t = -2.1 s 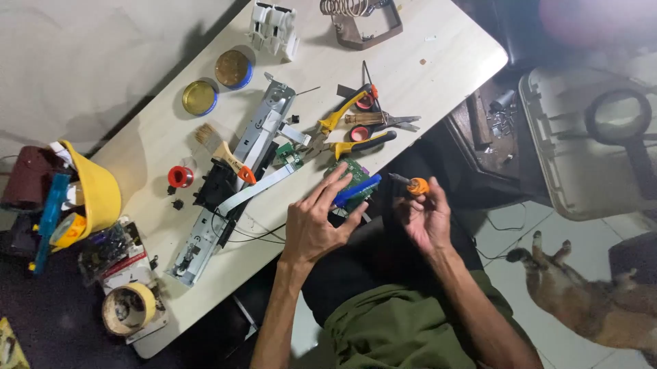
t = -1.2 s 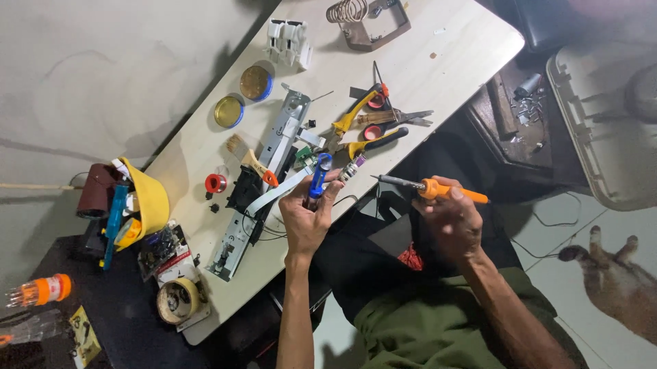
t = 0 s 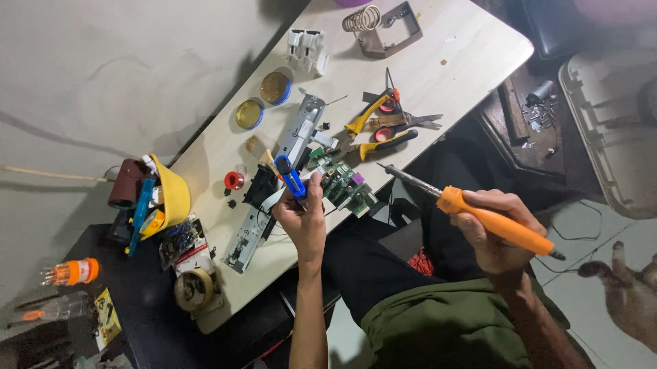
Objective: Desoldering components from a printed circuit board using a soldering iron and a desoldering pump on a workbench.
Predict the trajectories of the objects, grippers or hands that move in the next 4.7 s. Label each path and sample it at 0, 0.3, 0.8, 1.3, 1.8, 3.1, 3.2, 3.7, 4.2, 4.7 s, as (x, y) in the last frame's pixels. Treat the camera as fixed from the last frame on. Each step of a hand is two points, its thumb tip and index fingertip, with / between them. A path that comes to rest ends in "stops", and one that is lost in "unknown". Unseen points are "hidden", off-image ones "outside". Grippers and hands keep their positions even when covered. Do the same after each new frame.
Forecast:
orange soldering iron: (459, 203) (457, 218) (447, 226) (446, 225) (446, 225) (418, 233) (415, 239) (420, 213) (422, 192) (435, 200)
blue desoldering pump: (293, 181) (296, 192) (305, 196) (308, 196) (309, 196) (310, 207) (307, 208) (322, 209) (336, 209) (364, 261)
green circuit board: (345, 189) (351, 205) (358, 212) (359, 212) (360, 212) (350, 204) (350, 205) (349, 193) (348, 188) (350, 199)
left hand: (315, 179)/(321, 199) (321, 194)/(321, 210) (334, 193)/(336, 200) (337, 193)/(340, 200) (338, 193)/(340, 201) (331, 198)/(333, 208) (326, 199)/(329, 211) (331, 193)/(332, 208) (339, 194)/(340, 199) (361, 233)/(353, 221)
right hand: (465, 215)/(471, 195) (464, 229)/(465, 211) (446, 232)/(453, 219) (446, 230)/(450, 219) (444, 227)/(447, 219) (411, 253)/(420, 232) (414, 253)/(412, 245) (415, 217)/(419, 204) (428, 193)/(423, 185) (453, 199)/(438, 191)

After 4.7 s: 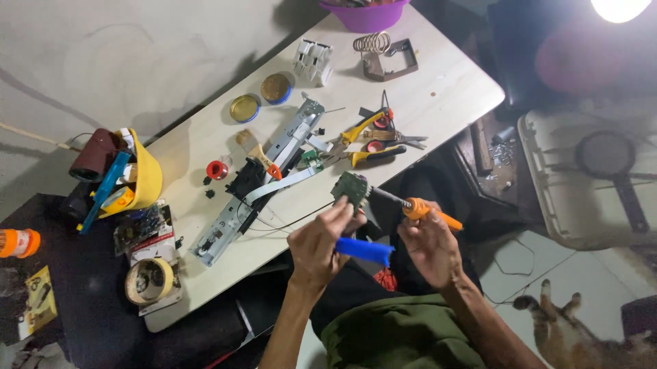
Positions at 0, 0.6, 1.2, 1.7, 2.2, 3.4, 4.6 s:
orange soldering iron: (416, 209) (416, 215) (430, 246) (413, 231) (404, 217) (450, 210) (469, 210)
blue desoldering pump: (357, 249) (371, 287) (294, 241) (288, 229) (290, 221) (292, 204) (187, 127)
green circuit board: (351, 190) (347, 207) (351, 204) (343, 197) (343, 192) (340, 180) (236, 43)
left hand: (357, 222)/(351, 211) (370, 237)/(368, 227) (332, 218)/(328, 231) (320, 210)/(317, 218) (318, 203)/(323, 214) (307, 189)/(305, 178) (195, 73)/(207, 81)
right hand: (433, 209)/(419, 202) (433, 212)/(420, 215) (426, 259)/(440, 246) (416, 244)/(420, 227) (402, 238)/(404, 217) (452, 225)/(462, 204) (466, 222)/(475, 196)

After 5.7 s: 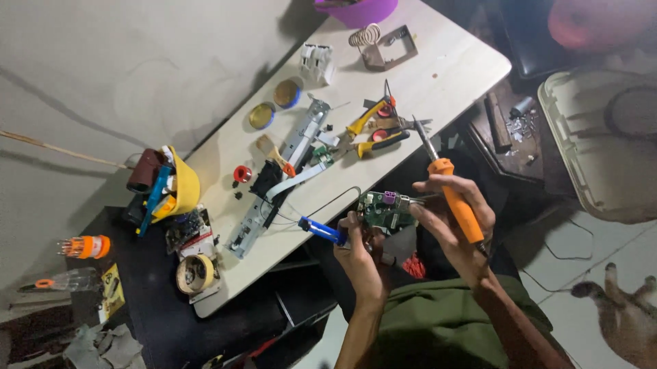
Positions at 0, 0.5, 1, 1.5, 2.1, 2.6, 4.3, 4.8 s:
orange soldering iron: (446, 176) (443, 174) (443, 174) (391, 193) (388, 210) (384, 213) hidden (395, 191)
blue desoldering pump: (327, 233) (335, 229) (295, 201) (281, 191) (283, 199) (285, 206) (284, 210) (292, 199)
green circuit board: (385, 210) (390, 215) (341, 178) (327, 171) (330, 185) (329, 185) (330, 188) (325, 178)
left hand: (352, 217)/(351, 222) (375, 221)/(372, 215) (325, 188)/(323, 187) (315, 177)/(309, 177) (318, 189)/(310, 189) (318, 195)/(306, 193) (317, 197)/(313, 198) (317, 191)/(306, 191)
right hand: (414, 210)/(432, 182) (410, 203)/(427, 172) (458, 197)/(453, 152) (401, 205)/(396, 181) (388, 222)/(396, 200) (387, 224)/(388, 204) unknown

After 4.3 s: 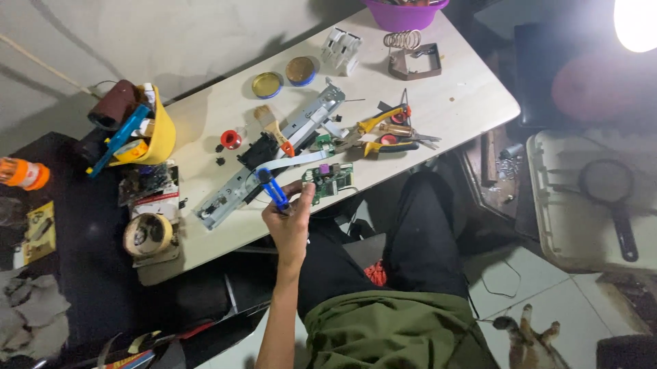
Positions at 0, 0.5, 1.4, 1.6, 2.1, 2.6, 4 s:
orange soldering iron: hidden (401, 200) (368, 208) (385, 207) (459, 190) (453, 188) (426, 206)
blue desoldering pump: (274, 192) (283, 182) (282, 182) (293, 190) (357, 210) (353, 203) (344, 186)
green circuit board: (327, 181) (323, 170) (323, 174) (319, 174) (348, 174) (345, 170) (351, 169)
left hand: (313, 188)/(306, 187) (312, 181)/(299, 179) (312, 182)/(301, 179) (316, 181)/(307, 176) (344, 206)/(354, 188) (351, 199)/(351, 178) (353, 197)/(334, 171)

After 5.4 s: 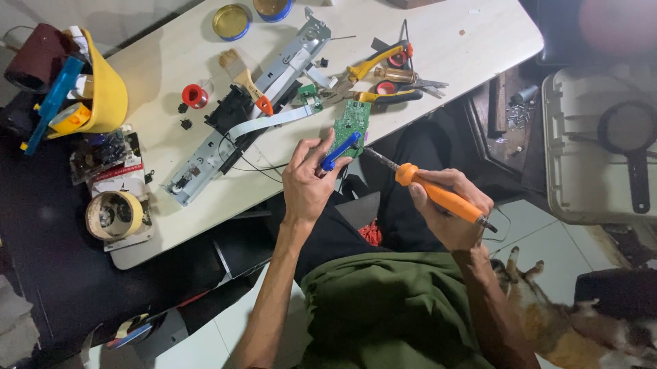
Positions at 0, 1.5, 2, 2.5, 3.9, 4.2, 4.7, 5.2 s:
orange soldering iron: (416, 178) (414, 180) (414, 180) (414, 179) (401, 165) (397, 175) (400, 173) (405, 164)
right hand: (412, 180)/(419, 172) (412, 182)/(417, 174) (411, 182)/(417, 173) (411, 182)/(417, 173) (402, 178)/(399, 161) (407, 201)/(386, 173) (417, 192)/(386, 167) (406, 182)/(394, 166)

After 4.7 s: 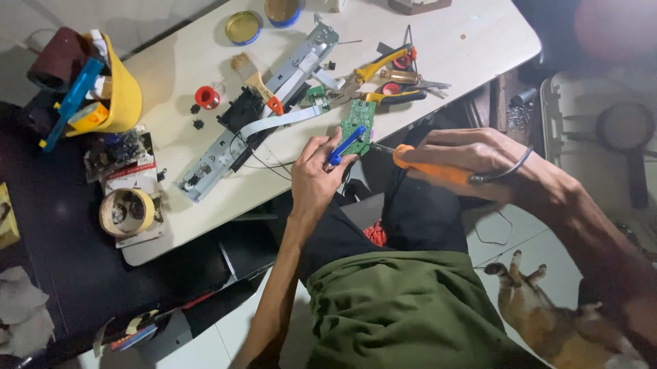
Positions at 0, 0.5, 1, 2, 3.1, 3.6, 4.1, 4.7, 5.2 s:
orange soldering iron: (410, 158) (415, 150) (413, 152) (453, 166) (458, 169) stops
blue desoldering pump: (346, 146) (346, 144) (346, 142) (338, 153) (318, 156) (322, 165) (305, 161) (326, 188) (294, 171)
green circuit board: (356, 127) (358, 126) (357, 124) (356, 121) (338, 113) (342, 119) (334, 121) (323, 121) (331, 126)
left hand: (356, 158)/(342, 131) (356, 156)/(341, 128) (356, 155)/(341, 127) (357, 152)/(334, 133) (352, 147)/(319, 139) (356, 154)/(323, 145) (324, 151)/(330, 147) (296, 150)/(334, 147) (321, 161)/(323, 157)
right hand: (426, 176)/(396, 152) (415, 167)/(403, 152) (409, 167)/(400, 154) (447, 174)/(452, 156) (453, 176)/(459, 157) (455, 175)/(461, 157) (447, 179)/(455, 159) (447, 179)/(453, 160) (452, 180)/(459, 161)

